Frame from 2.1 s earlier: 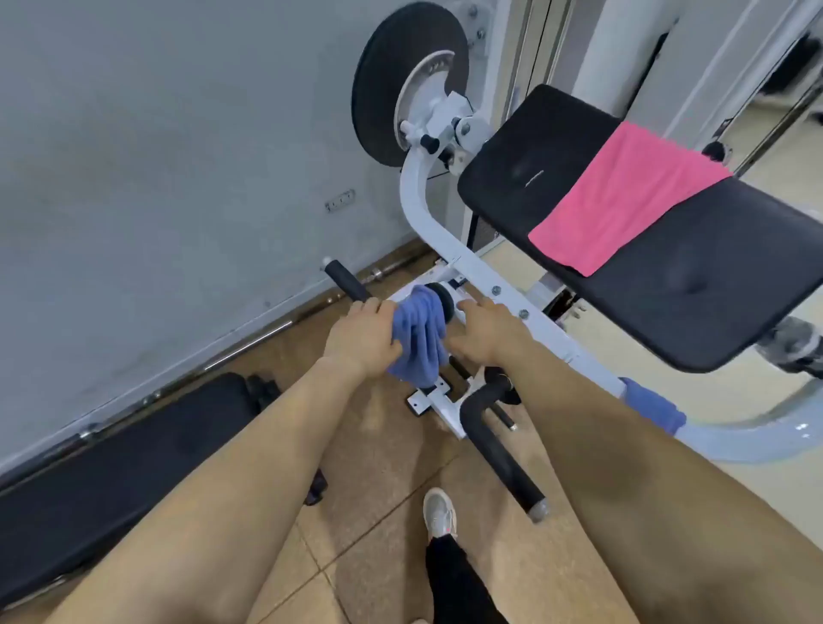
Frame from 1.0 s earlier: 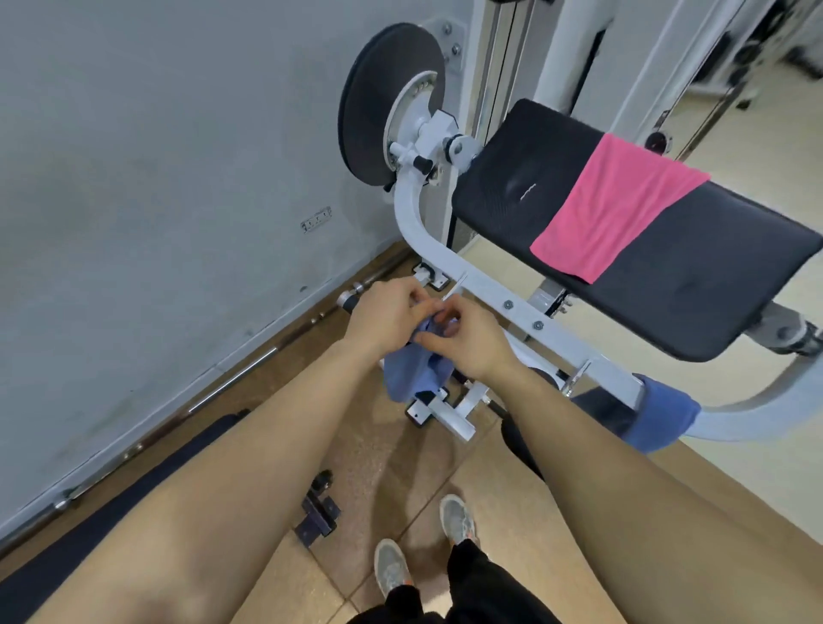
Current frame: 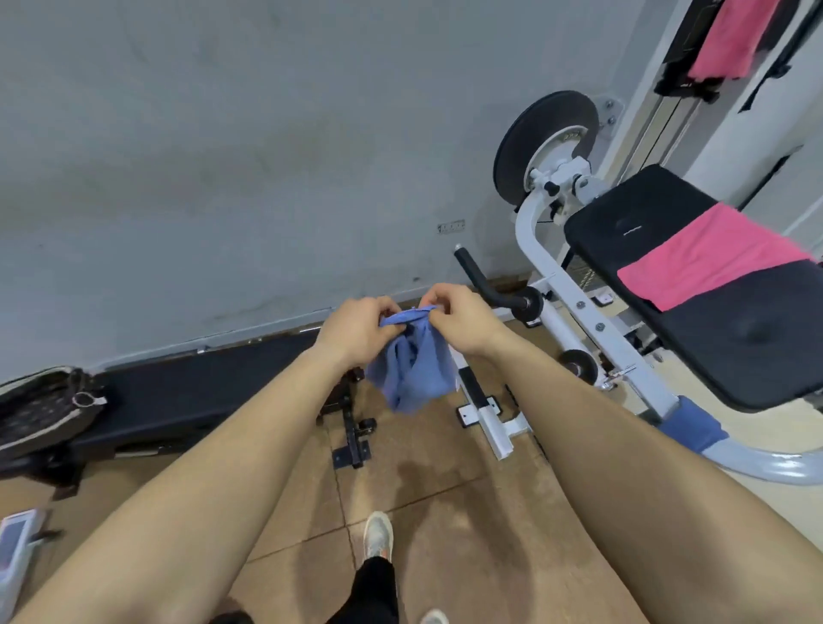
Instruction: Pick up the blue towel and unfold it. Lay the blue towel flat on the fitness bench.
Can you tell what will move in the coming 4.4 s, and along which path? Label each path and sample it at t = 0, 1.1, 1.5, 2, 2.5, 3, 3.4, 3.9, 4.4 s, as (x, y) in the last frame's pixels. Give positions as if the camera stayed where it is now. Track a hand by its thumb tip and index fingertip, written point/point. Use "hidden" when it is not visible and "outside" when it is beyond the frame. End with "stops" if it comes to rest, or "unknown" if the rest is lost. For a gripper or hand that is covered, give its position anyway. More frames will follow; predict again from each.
blue towel: (413, 360) outside (38, 554) (117, 378) (119, 381) (171, 389) (211, 395) (198, 392) (203, 389)
left hand: (400, 325)/(397, 328) outside outside (46, 398)/(33, 406) (61, 386)/(56, 395) (135, 371)/(133, 378) (173, 356)/(174, 358) (151, 368)/(156, 357) (146, 381)/(135, 370)
right hand: (439, 316)/(424, 315) (98, 505)/(77, 513) (133, 448)/(126, 452) (192, 351)/(182, 357) (194, 363)/(187, 367) (231, 349)/(234, 349) (254, 340)/(257, 340) (224, 350)/(229, 342) (170, 397)/(177, 376)

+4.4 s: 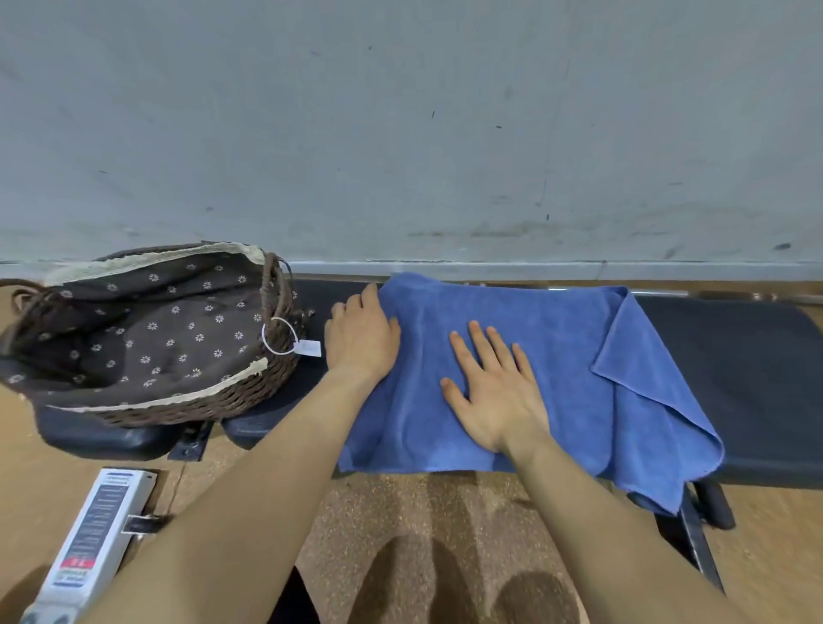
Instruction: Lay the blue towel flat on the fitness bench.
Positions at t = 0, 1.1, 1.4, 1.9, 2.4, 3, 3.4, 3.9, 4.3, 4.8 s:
blue towel: (521, 380) (515, 381) (523, 387) (479, 384) (498, 380) (496, 381) (499, 379) (509, 359) (579, 383) (579, 400)
left hand: (389, 321)/(367, 290) (393, 367)/(373, 330) (399, 397)/(366, 352) (603, 372)/(598, 334) (663, 382)/(636, 324) (660, 386)/(636, 330) (698, 382)/(671, 325) (773, 354)/(765, 312) (533, 379)/(519, 330) (347, 418)/(352, 391)
right hand: (447, 377)/(457, 330) (436, 388)/(446, 334) (455, 378)/(460, 338) (645, 400)/(651, 377) (770, 300)/(762, 303) (742, 403)/(767, 374) (782, 436)/(806, 402) (770, 427)/(797, 387) (618, 425)/(614, 381) (380, 455)/(376, 423)

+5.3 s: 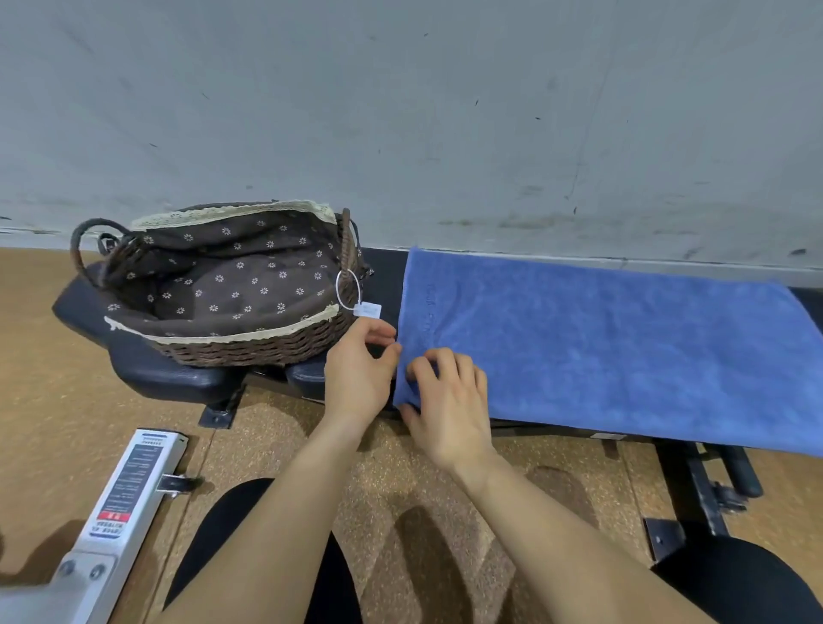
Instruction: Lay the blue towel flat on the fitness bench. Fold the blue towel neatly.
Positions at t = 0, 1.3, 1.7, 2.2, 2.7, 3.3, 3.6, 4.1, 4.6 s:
blue towel: (604, 350) (723, 374) (734, 370) (737, 367) (778, 378) (731, 376) (777, 388) (786, 398) (784, 385)
left hand: (394, 346)/(393, 337) (529, 304)/(543, 293) (643, 248)/(664, 234) (785, 223)/(794, 222) outside (782, 282)/(774, 261) outside (809, 335)/(818, 329) (817, 329)/outside
right hand: (407, 409)/(418, 386) (655, 439)/(647, 440) (755, 367)/(752, 385) outside outside outside outside (819, 333)/(820, 334) outside

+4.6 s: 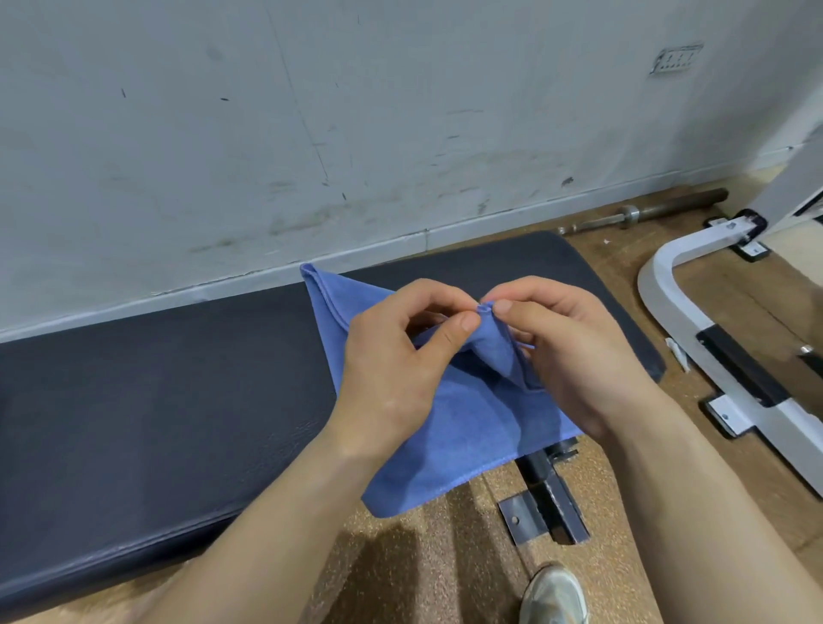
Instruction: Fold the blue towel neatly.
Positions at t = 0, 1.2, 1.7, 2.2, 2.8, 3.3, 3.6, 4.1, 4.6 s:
blue towel: (457, 405) (363, 503) (267, 449) (263, 361) (254, 373) (259, 382) (259, 383) (278, 368) (278, 378)
left hand: (474, 315)/(482, 310) (57, 457)/(32, 456) (18, 352)/(21, 346) (43, 231)/(37, 227) (96, 423)/(100, 415) (108, 460)/(99, 464) (125, 480)/(115, 477) (259, 354)/(252, 302) (215, 367)/(196, 314)
right hand: (494, 307)/(481, 307) (621, 274)/(615, 272) (413, 252)/(414, 257) (379, 180)/(379, 174) (418, 346)/(411, 342) (440, 372)/(427, 365) (437, 391)/(414, 388) (270, 355)/(276, 300) (328, 353)/(350, 295)

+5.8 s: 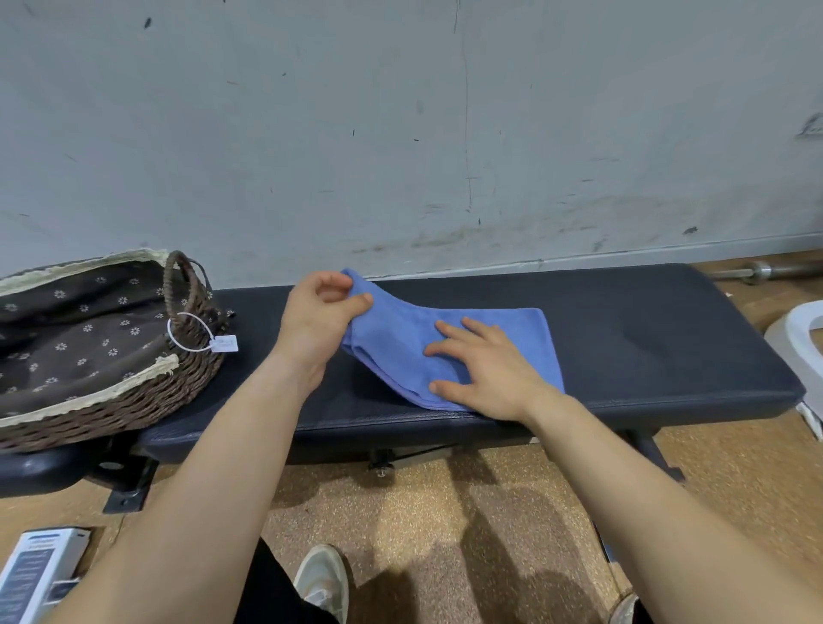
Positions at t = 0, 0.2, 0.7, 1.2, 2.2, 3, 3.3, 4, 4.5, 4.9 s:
blue towel: (444, 354) (440, 355) (489, 364) (490, 356) (476, 356) (479, 362) (452, 361) (455, 347) (468, 354) (471, 364)
left hand: (368, 297)/(351, 283) (392, 273)/(374, 257) (510, 324)/(504, 303) (461, 312)/(477, 296) (456, 334)/(456, 302) (464, 340)/(425, 349) (444, 327)/(419, 314) (447, 328)/(459, 293) (442, 354)/(473, 272) (428, 344)/(413, 323)
right hand: (431, 385)/(423, 348) (446, 352)/(434, 335) (527, 379)/(533, 342) (533, 325)/(524, 288) (491, 362)/(512, 315) (487, 389)/(481, 356) (454, 391)/(450, 355) (441, 406)/(430, 355) (514, 330)/(512, 307) (506, 351)/(507, 327)

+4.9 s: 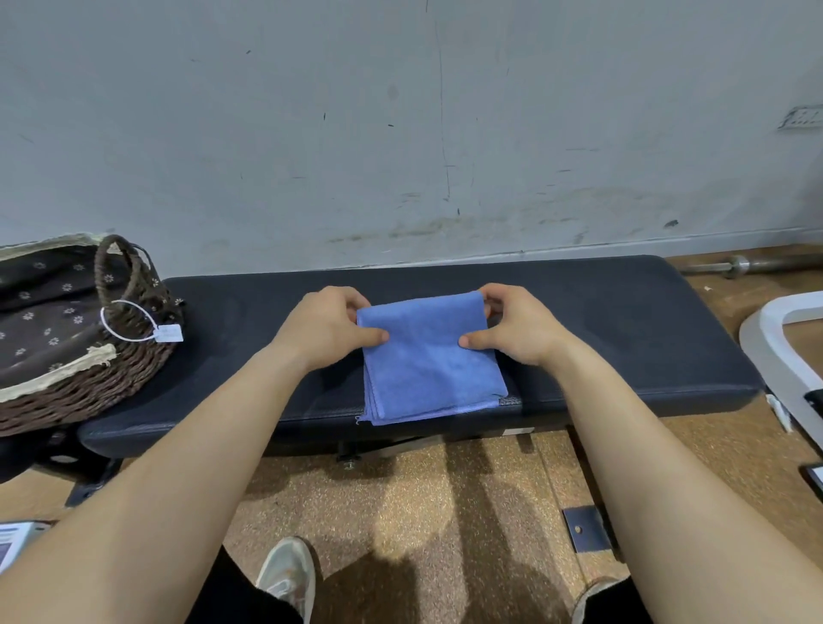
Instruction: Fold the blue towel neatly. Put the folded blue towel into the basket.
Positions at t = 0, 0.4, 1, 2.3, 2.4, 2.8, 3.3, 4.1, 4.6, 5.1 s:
blue towel: (428, 356) (424, 341) (424, 357) (434, 354) (433, 354) (427, 366) (331, 383) outside outside outside
left hand: (384, 336)/(371, 313) (384, 316)/(371, 299) (389, 369)/(370, 358) (427, 345)/(430, 308) (425, 344)/(430, 308) (414, 364)/(417, 326) (307, 405)/(287, 379) outside outside outside
right hand: (465, 343)/(466, 318) (480, 331)/(469, 310) (474, 375)/(476, 371) (443, 348)/(445, 314) (444, 348)/(446, 314) (437, 375)/(447, 333) (365, 414)/(384, 365) outside outside outside

